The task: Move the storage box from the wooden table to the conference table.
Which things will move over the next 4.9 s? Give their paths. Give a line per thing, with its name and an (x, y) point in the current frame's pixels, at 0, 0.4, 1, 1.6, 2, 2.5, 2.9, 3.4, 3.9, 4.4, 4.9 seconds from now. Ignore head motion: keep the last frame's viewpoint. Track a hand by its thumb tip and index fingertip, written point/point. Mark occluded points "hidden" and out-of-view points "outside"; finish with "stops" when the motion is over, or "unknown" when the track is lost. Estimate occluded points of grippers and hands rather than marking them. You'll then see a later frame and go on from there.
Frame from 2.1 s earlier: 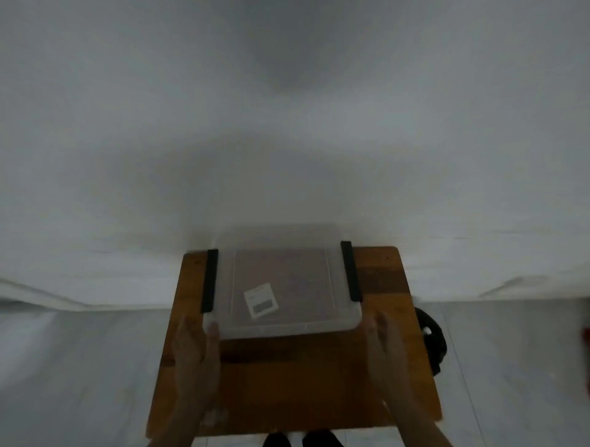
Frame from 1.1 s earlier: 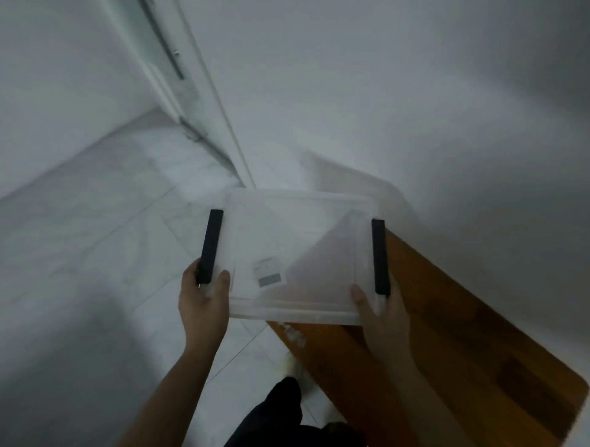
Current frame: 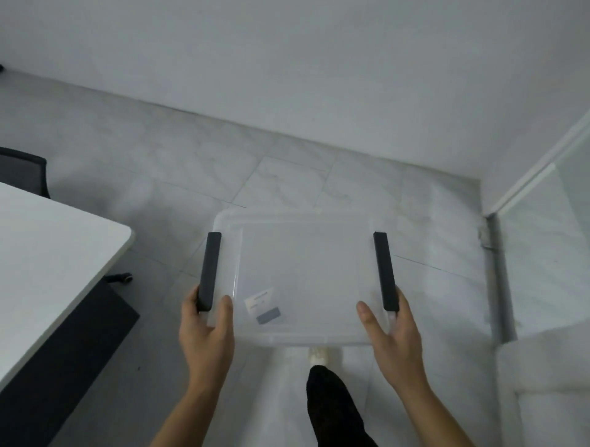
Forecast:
clear plastic storage box with black latches: (299, 281) (235, 160) (151, 87) (94, 46) (32, 35) outside outside outside outside outside outside
clear plastic box lid: (298, 274) (233, 156) (150, 86) (92, 45) (30, 35) outside outside outside outside outside outside
small white device with display: (264, 307) (216, 185) (141, 108) (86, 59) (31, 48) outside outside outside outside outside outside
left hand: (226, 297)/(210, 283) (185, 164)/(167, 160) (110, 88)/(97, 89) (57, 42)/(48, 43) (1, 34)/outside outside outside outside outside outside outside
right hand: (359, 305)/(383, 280) (279, 148)/(290, 139) (181, 68)/(188, 63) (118, 29)/(124, 28) (52, 16)/(56, 16) outside/(2, 3) outside outside outside outside outside

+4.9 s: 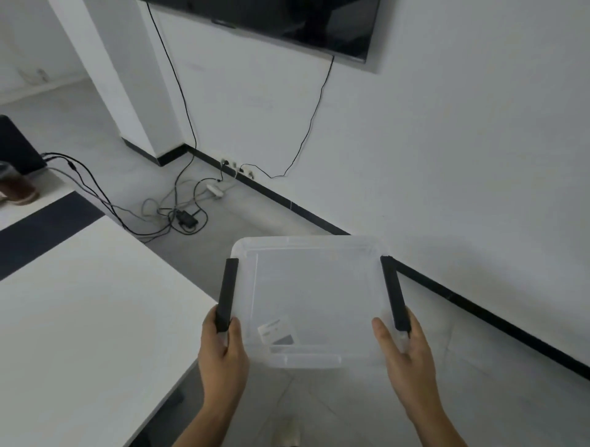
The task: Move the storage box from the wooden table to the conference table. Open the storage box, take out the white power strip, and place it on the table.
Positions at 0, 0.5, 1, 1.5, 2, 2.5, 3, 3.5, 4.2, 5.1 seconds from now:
clear plastic storage box with black latches: (311, 306) (240, 175) (122, 164) (24, 210) outside outside outside outside stops
clear plastic box lid: (311, 297) (238, 170) (118, 162) (19, 209) outside outside outside outside (38, 210) (84, 229)
small white device with display: (277, 334) (225, 195) (129, 184) (47, 226) (25, 251) (3, 259) stops
left hand: (234, 320)/(227, 305) (191, 201)/(178, 197) (98, 205)/(82, 212) (25, 251)/(12, 266) (14, 267)/(14, 286) outside outside outside (62, 224)/(66, 229) (14, 253)/outside
right hand: (376, 320)/(393, 299) (281, 167)/(287, 158) (155, 139)/(148, 133) (46, 173)/(41, 173) outside outside outside outside (37, 187)/(32, 189) outside

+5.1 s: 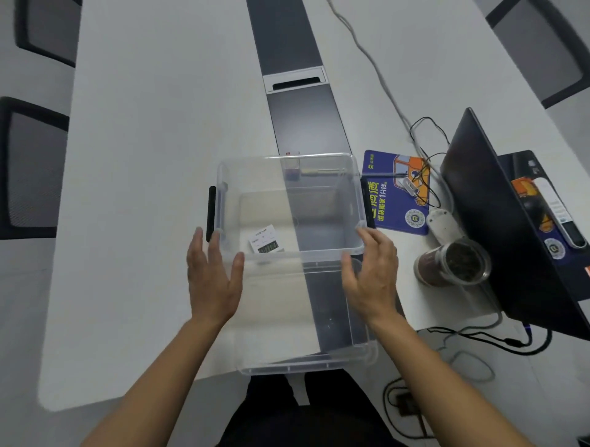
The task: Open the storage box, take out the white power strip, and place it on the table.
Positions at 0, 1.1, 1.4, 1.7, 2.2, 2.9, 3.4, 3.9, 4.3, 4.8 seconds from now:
small white device with display: (265, 241) (268, 235) (291, 229) (287, 272) (262, 318) (264, 314) (271, 302) (248, 300) (208, 317) (172, 299)
left hand: (236, 255)/(215, 234) (252, 255)/(238, 238) (252, 254)/(241, 237) (240, 253)/(239, 250) (244, 321)/(245, 298) (256, 327)/(259, 320) (263, 315)/(270, 310) (232, 302)/(246, 305) (203, 305)/(208, 313) (164, 300)/(171, 301)
right hand: (348, 253)/(360, 229) (279, 236)/(279, 230) (300, 236)/(301, 230) (300, 285)/(302, 264) (286, 309)/(289, 282) (280, 315)/(279, 303) (286, 306)/(285, 292) (265, 303)/(267, 291) (250, 331)/(252, 294) (283, 351)/(287, 305)

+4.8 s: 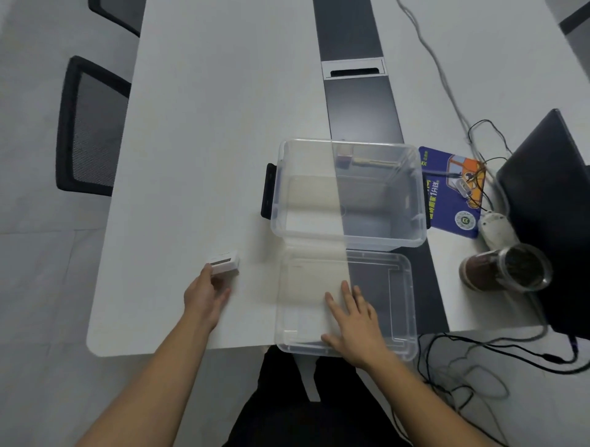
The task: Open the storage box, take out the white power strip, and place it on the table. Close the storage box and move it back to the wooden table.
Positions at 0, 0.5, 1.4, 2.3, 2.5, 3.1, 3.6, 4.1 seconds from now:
clear plastic storage box with black latches: (348, 196) (348, 196) (348, 196) (345, 199) (347, 219) (348, 231) (350, 230) (343, 227)
clear plastic box lid: (346, 302) (346, 302) (341, 313) (347, 193) (350, 213) (349, 225) (351, 224) (346, 220)
small white device with display: (222, 266) (214, 261) (199, 263) stops
left hand: (214, 266)/(219, 268) (227, 266)/(212, 258) (274, 309)/(266, 309) (277, 203)/(273, 186) (278, 225)/(273, 207) (292, 224)/(260, 223) (318, 234)/(276, 221) (311, 227)/(268, 213)
right hand: (323, 332)/(330, 288) (322, 331)/(328, 287) (401, 313)/(410, 305) (418, 211)/(426, 195) (422, 233)/(429, 215) (420, 235)/(447, 232) (408, 235)/(428, 234) (404, 230)/(425, 220)

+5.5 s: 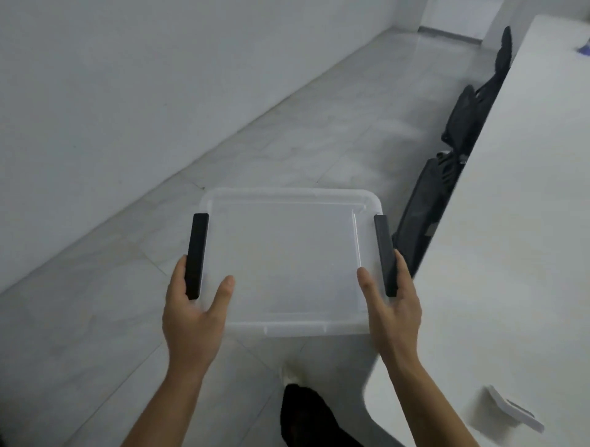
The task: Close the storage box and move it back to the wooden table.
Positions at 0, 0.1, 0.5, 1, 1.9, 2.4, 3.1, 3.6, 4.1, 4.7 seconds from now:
clear plastic storage box with black latches: (291, 265) (291, 226) (278, 108) (337, 47) outside outside outside outside outside outside
clear plastic box lid: (291, 259) (291, 220) (279, 104) (338, 44) outside outside outside outside outside outside
left hand: (231, 278)/(195, 253) (235, 234)/(202, 212) (239, 111)/(214, 92) (309, 44)/(296, 33) outside outside outside outside outside outside
right hand: (365, 274)/(393, 247) (353, 236)/(382, 215) (321, 118)/(342, 110) (365, 55)/(387, 51) outside outside outside outside outside outside

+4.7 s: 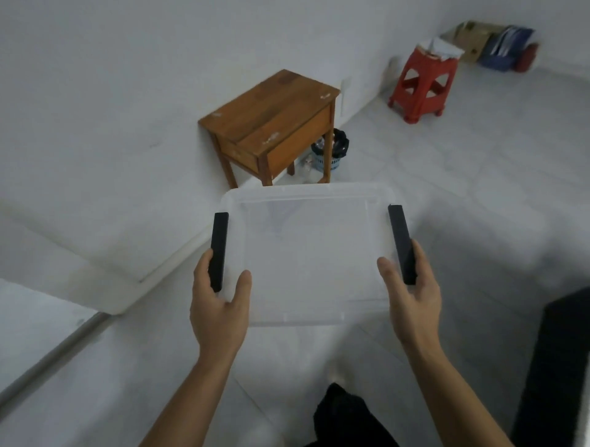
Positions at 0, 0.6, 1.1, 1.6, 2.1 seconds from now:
clear plastic storage box with black latches: (310, 258) (310, 96) (296, 54) (269, 63) (258, 68)
clear plastic box lid: (310, 251) (310, 92) (296, 51) (268, 61) (256, 66)
left hand: (245, 271)/(213, 247) (274, 107)/(250, 99) (270, 61)/(252, 58) (255, 72)/(236, 77) (246, 79)/(227, 84)
right hand: (385, 260)/(410, 236) (354, 85)/(368, 82) (328, 45)/(340, 39) (284, 52)/(295, 51) (275, 63)/(278, 52)

